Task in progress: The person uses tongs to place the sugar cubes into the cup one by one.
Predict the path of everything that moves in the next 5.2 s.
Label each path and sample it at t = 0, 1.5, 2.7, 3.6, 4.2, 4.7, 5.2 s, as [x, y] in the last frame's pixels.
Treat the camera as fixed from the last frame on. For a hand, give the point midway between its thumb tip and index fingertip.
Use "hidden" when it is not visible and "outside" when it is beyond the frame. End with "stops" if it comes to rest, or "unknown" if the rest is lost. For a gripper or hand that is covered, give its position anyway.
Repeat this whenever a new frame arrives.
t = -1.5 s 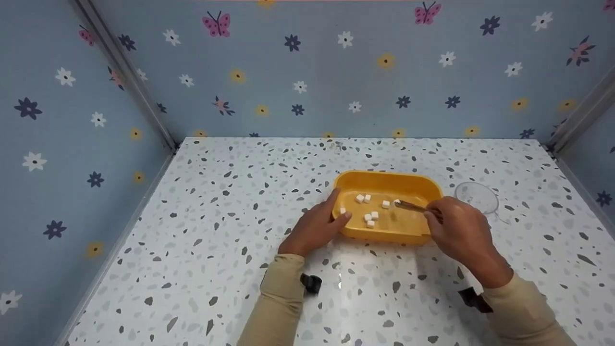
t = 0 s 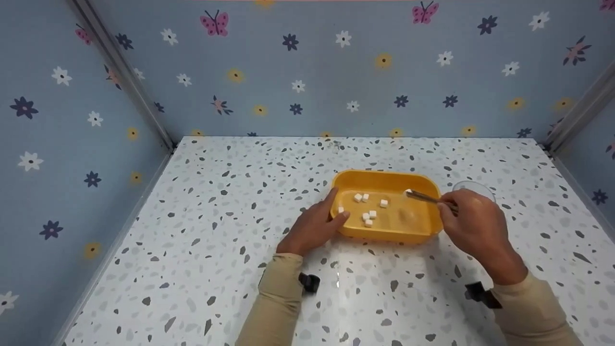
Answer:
metal tongs: [428, 199] [452, 190] [490, 183] [495, 186] [496, 188] [494, 189] [489, 193]
white sugar cube: [408, 191] [430, 182] [467, 175] [471, 179] [471, 181] [470, 183] [467, 188]
right hand: [432, 198] [458, 191] [501, 185] [505, 188] [505, 188] [504, 190] [497, 193]

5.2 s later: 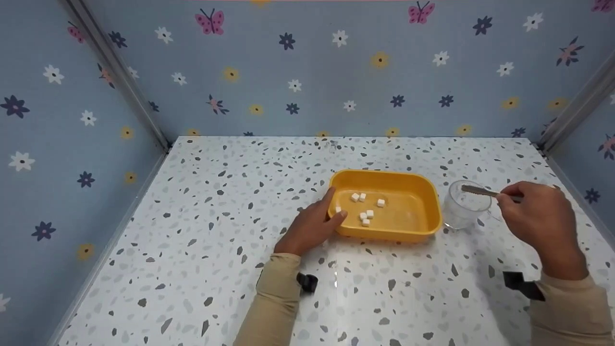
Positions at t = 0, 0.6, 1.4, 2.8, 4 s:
metal tongs: [485, 192] [479, 199] [474, 204] [475, 197] [468, 185]
right hand: [493, 192] [483, 197] [476, 201] [484, 197] [476, 188]

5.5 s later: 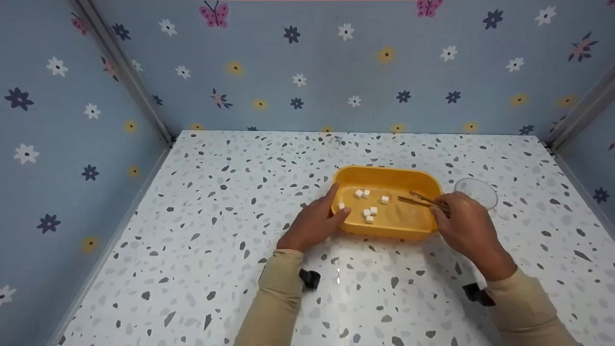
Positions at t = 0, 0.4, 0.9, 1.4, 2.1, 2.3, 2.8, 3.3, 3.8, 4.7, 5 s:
metal tongs: [423, 201] [415, 204] [410, 204] [406, 202] [405, 205] [404, 205] [404, 206] [403, 206] [406, 204] [417, 199] [419, 199]
white sugar cube: [385, 199] [385, 199] [385, 199] [385, 199] [384, 199] [385, 199] [384, 200] [385, 200] [388, 198] [398, 192] [400, 191]
right hand: [425, 200] [416, 204] [413, 204] [407, 203] [404, 204] [404, 205] [404, 205] [405, 205] [408, 203] [420, 198] [423, 198]

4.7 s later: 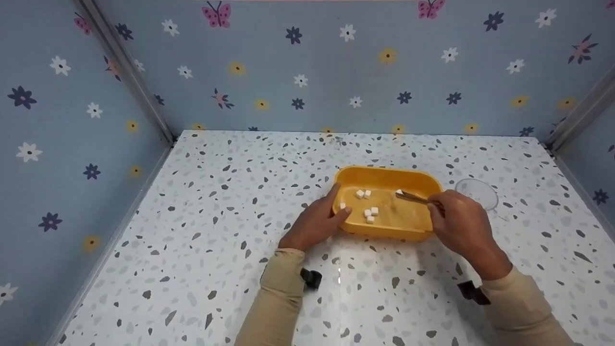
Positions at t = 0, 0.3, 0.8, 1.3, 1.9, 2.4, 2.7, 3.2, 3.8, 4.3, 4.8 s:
metal tongs: [418, 199] [420, 199] [425, 197] [431, 194] [441, 191] [450, 188] [456, 186] [479, 185] [488, 188] [493, 188] [492, 191]
white sugar cube: [399, 192] [401, 191] [407, 189] [412, 186] [423, 182] [430, 179] [435, 178] [457, 177] [467, 180] [472, 180] [471, 185]
right hand: [421, 198] [424, 198] [430, 196] [435, 194] [447, 191] [456, 190] [465, 188] [489, 187] [500, 189] stops

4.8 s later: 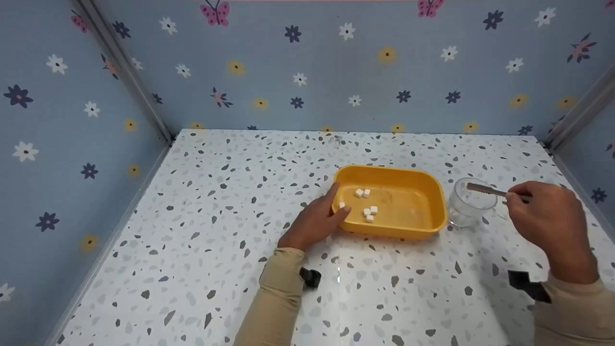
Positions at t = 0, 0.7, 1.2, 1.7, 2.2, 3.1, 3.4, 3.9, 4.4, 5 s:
metal tongs: [491, 190] [487, 196] [482, 201] [479, 204] [479, 198] [479, 184] [468, 184] [432, 194] [414, 201] [402, 210]
right hand: [503, 191] [497, 194] [489, 199] [484, 202] [489, 200] [490, 188] [478, 189] [441, 196] [420, 203] [408, 209]

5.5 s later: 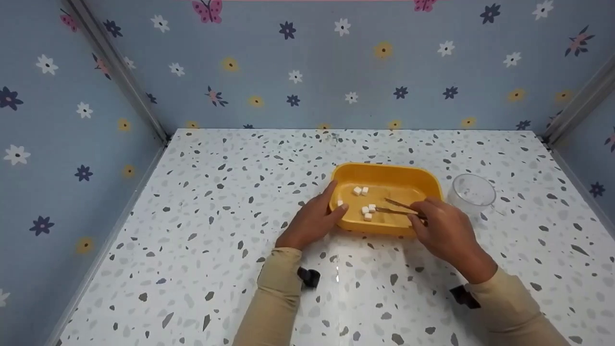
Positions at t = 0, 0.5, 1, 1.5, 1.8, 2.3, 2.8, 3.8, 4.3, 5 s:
metal tongs: [400, 209] [398, 209] [393, 210] [391, 211] [396, 207] [403, 203] [404, 203] [418, 194] [426, 191] [443, 182]
white sugar cube: [372, 207] [372, 207] [372, 207] [372, 206] [376, 202] [384, 198] [386, 197] [400, 189] [406, 183] [422, 175]
right hand: [404, 209] [401, 210] [396, 211] [396, 211] [400, 207] [407, 203] [408, 203] [423, 195] [432, 191] [450, 184]

